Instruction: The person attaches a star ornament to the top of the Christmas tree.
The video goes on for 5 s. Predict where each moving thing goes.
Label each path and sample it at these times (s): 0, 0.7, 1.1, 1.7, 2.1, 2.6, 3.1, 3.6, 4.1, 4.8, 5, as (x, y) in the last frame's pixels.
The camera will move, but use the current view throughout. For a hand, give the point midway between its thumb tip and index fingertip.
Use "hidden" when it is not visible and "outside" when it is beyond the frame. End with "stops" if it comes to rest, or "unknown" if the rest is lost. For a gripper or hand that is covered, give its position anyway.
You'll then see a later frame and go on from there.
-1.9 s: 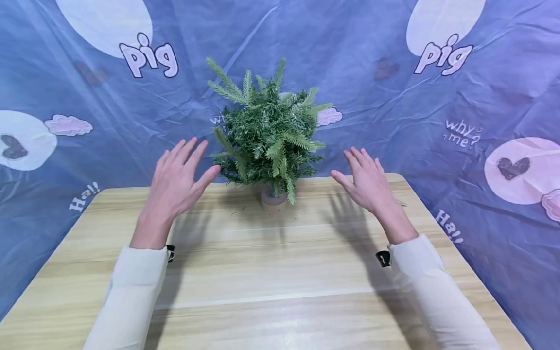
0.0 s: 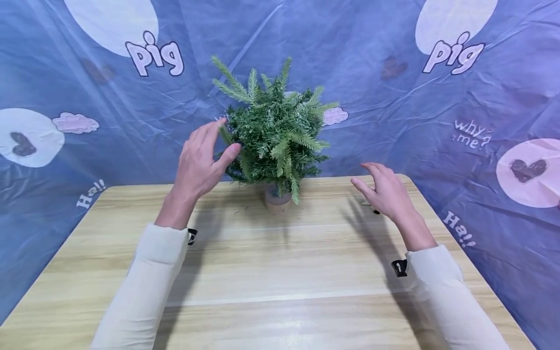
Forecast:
left hand: (236, 129) (250, 113) (258, 115) (266, 116) (269, 117) (277, 125) (277, 130) (277, 131) unknown
right hand: (365, 171) (374, 174) (383, 175) (389, 184) (390, 191) (392, 199) (393, 207) (395, 208) (398, 212) (398, 207) (399, 205)

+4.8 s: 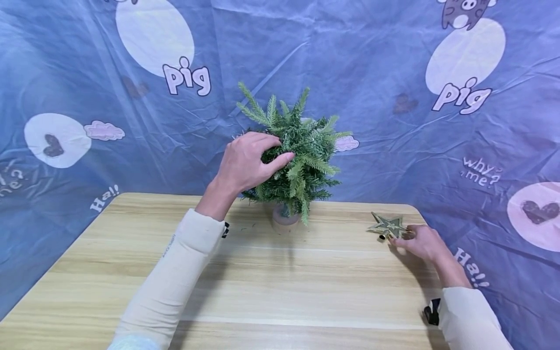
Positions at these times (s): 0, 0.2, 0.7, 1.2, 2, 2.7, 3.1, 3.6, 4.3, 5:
gold star tree topper: (388, 227) (387, 226) (387, 219) (382, 211) (377, 200) (371, 188) (368, 183) (365, 176) (364, 166) (364, 158)
right hand: (407, 236) (408, 234) (409, 227) (404, 219) (398, 207) (392, 196) (388, 191) (385, 184) (384, 175) (384, 165)

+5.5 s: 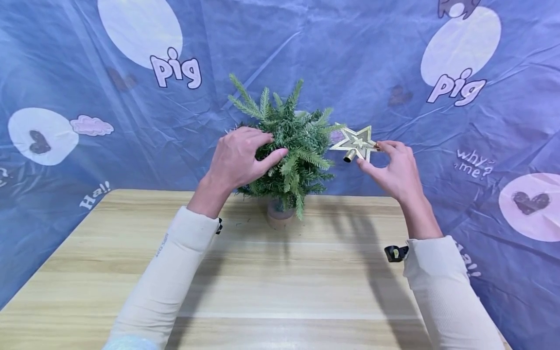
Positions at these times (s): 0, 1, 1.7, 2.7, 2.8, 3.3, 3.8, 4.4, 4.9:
gold star tree topper: (358, 144) (361, 122) (356, 107) (335, 93) (333, 93) (322, 79) (315, 67) (310, 66) (306, 66)
right hand: (377, 151) (380, 131) (375, 116) (354, 101) (351, 100) (340, 88) (332, 78) (326, 76) (321, 80)

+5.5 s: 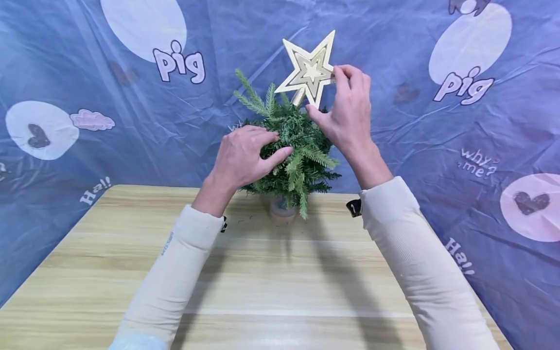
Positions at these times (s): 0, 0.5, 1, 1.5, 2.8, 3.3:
gold star tree topper: (311, 71) (303, 72) (301, 77) stops
left hand: (290, 145) (290, 145) (290, 146) (290, 145) (271, 130) (246, 130)
right hand: (327, 84) (324, 84) (322, 86) (320, 83) (329, 92) (345, 110)

